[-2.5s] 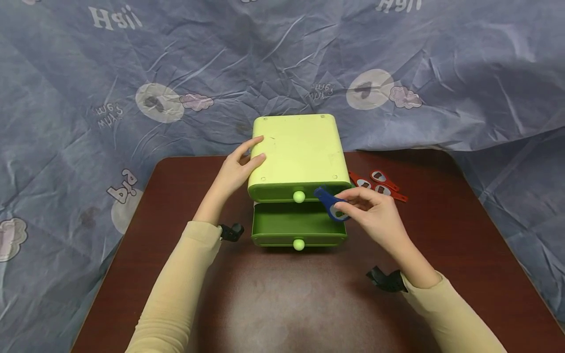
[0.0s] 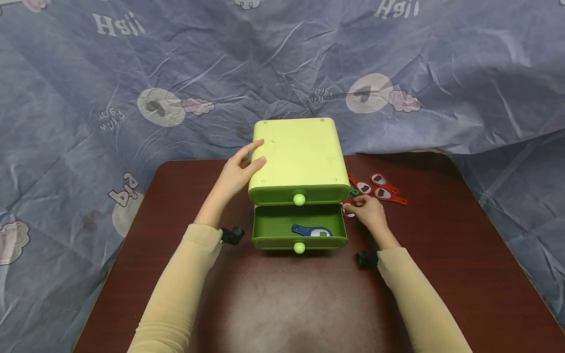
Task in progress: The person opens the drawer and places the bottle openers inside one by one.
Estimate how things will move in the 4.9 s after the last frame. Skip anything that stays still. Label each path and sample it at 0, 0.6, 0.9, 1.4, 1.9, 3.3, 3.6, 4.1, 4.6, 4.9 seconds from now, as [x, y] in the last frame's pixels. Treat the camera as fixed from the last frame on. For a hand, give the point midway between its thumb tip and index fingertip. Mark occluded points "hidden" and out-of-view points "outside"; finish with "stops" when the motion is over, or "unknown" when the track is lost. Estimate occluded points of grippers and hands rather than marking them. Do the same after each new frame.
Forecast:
red bottle opener: [348, 209] [347, 208] [347, 208] [355, 197] [362, 171] [309, 228] stops
right hand: [356, 204] [356, 207] [355, 208] [364, 195] [373, 168] [319, 224] [324, 220] [349, 210] [390, 189] [395, 191]

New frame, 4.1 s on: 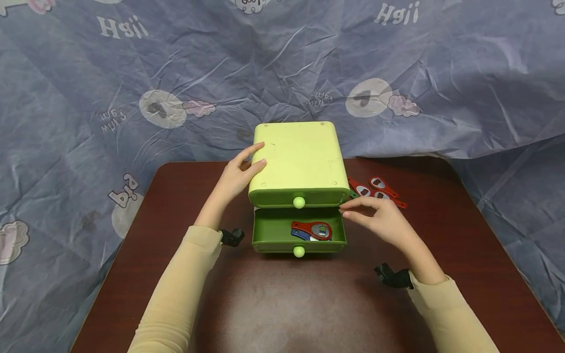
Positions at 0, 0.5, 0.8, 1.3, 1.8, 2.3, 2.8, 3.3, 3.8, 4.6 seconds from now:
red bottle opener: [391, 200] [391, 200] [391, 200] [389, 200] [389, 201] [385, 203] [371, 193] [341, 207] [309, 229] [303, 236]
right hand: [349, 212] [389, 192] [394, 194] [393, 198] [392, 200] [391, 203] [380, 193] [351, 209] [317, 229] [316, 227]

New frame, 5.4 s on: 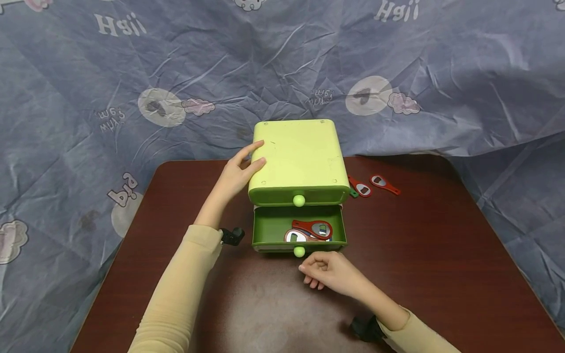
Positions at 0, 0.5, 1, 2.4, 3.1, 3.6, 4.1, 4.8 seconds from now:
green drawer with round knob: [299, 230] [299, 230] [298, 221] [299, 210] stops
right hand: [306, 272] [302, 258] [301, 244] [301, 222] [300, 222] [309, 236] [301, 233] [302, 246]

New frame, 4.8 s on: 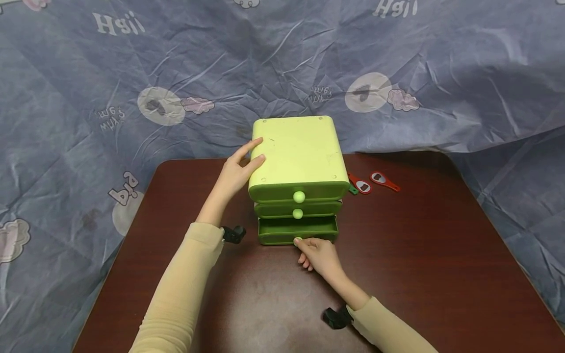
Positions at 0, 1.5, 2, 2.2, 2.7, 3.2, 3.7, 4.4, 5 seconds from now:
right hand: [302, 243] [301, 262] [307, 268] [319, 264] [365, 209] [374, 186] [368, 182] [369, 184] [375, 185]

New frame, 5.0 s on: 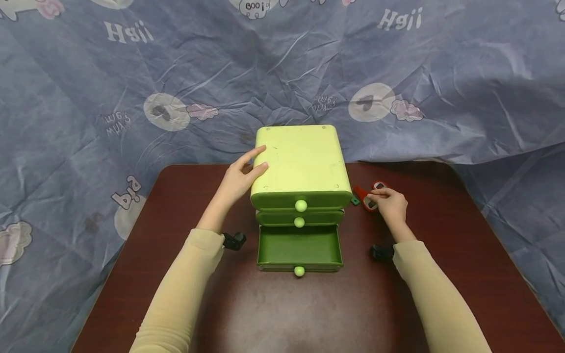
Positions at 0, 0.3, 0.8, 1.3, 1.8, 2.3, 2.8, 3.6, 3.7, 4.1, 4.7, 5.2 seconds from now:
red bottle opener: [365, 198] [368, 206] [352, 235] [309, 250] [304, 256] stops
right hand: [377, 194] [380, 201] [363, 229] [320, 245] [316, 249] [347, 226] [369, 192] [358, 188] [358, 189] [358, 191] [359, 199] [371, 209]

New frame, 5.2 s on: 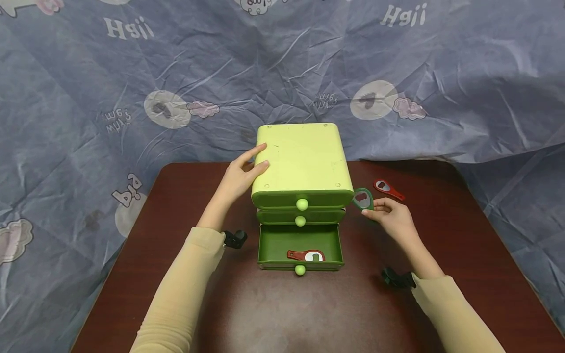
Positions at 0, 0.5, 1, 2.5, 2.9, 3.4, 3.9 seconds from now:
green bottle opener: [366, 204] [356, 230] [314, 245] [301, 245] stops
right hand: [373, 208] [361, 238] [323, 250] [344, 233] [380, 207] [394, 191] [396, 190]

